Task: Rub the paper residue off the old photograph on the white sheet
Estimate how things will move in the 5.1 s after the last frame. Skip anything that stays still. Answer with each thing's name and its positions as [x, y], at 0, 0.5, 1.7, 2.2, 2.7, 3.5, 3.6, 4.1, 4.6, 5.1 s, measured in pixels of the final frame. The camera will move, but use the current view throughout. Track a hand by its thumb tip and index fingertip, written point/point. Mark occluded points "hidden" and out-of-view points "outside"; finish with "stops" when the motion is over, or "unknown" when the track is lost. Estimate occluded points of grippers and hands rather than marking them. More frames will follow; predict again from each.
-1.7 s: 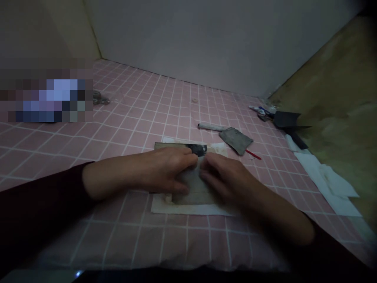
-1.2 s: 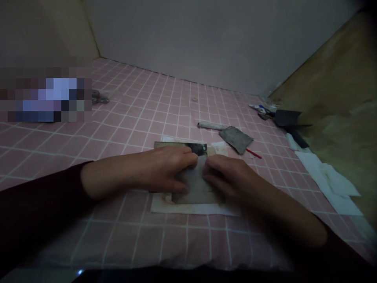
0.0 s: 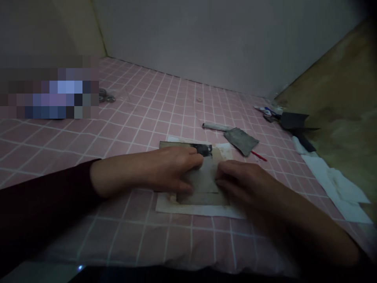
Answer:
right hand: [215, 178]/[223, 185] [213, 175]/[218, 181] [211, 174]/[216, 176] [214, 177]/[219, 181] [214, 177]/[221, 184] [211, 175]/[215, 181] [210, 172]/[214, 177] [213, 177]/[219, 185] [213, 176]/[219, 182] [210, 173]/[213, 177]

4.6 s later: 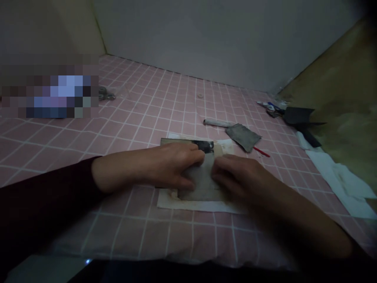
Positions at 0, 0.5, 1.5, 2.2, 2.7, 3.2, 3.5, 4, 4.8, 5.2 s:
small pale ring: hidden hidden [228, 160] [216, 159] [216, 157] [219, 163] [218, 165] [219, 163] hidden hidden
left hand: [190, 185]/[191, 172] [190, 184]/[194, 171] [188, 184]/[192, 173] [187, 185]/[191, 172] [186, 183]/[191, 173] [187, 184]/[191, 173] [187, 184]/[191, 173] [188, 183]/[192, 172] [188, 184]/[192, 172] [188, 171]/[192, 171]
right hand: [214, 172]/[220, 178] [211, 169]/[214, 174] [227, 155]/[223, 156] [217, 164]/[217, 157] [220, 162]/[216, 158] [218, 165]/[221, 165] [218, 166]/[220, 168] [220, 166]/[222, 164] [221, 169]/[221, 171] [225, 163]/[220, 166]

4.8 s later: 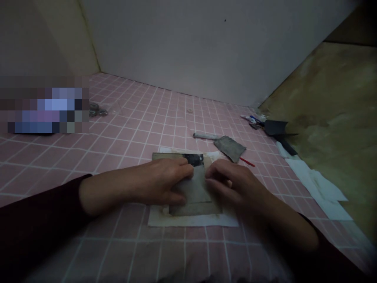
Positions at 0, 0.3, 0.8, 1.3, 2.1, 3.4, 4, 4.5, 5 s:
left hand: [180, 199]/[184, 186] [180, 185]/[184, 185] [182, 201]/[183, 204] unknown
right hand: [212, 181]/[212, 184] [215, 175]/[210, 179] [212, 171]/[213, 174] [210, 172]/[213, 174] [205, 173]/[205, 176] [199, 183]/[201, 189] [200, 180]/[202, 186] [199, 181]/[203, 185] [203, 180]/[205, 187]

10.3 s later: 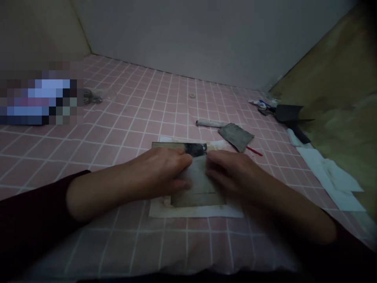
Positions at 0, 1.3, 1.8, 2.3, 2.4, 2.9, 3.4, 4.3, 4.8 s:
right hand: [207, 171]/[212, 175] [204, 170]/[210, 177] [203, 169]/[204, 178] [205, 172]/[208, 179] [208, 172]/[210, 180] [205, 169]/[211, 175] [202, 169]/[207, 176] [206, 171]/[212, 178] [209, 171]/[213, 177]

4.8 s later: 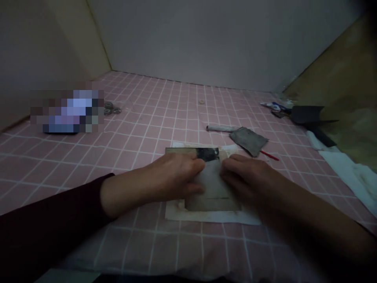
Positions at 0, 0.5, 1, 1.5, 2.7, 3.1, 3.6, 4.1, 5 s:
small pale ring: hidden hidden hidden hidden hidden [217, 172] [228, 166] [232, 162] [236, 152]
left hand: [197, 186]/[191, 179] [196, 185]/[192, 179] [196, 186]/[191, 179] [197, 187]/[191, 179] [196, 188]/[190, 180] [196, 187]/[190, 179] [193, 185]/[192, 179] [192, 184]/[190, 180] [200, 204]/[193, 185]
right hand: [222, 175]/[226, 182] [215, 175]/[219, 180] [216, 175]/[222, 182] [220, 170]/[224, 177] [220, 172]/[224, 178] [221, 176]/[217, 171] [226, 166]/[221, 162] [228, 162]/[228, 163] [232, 155]/[233, 153]

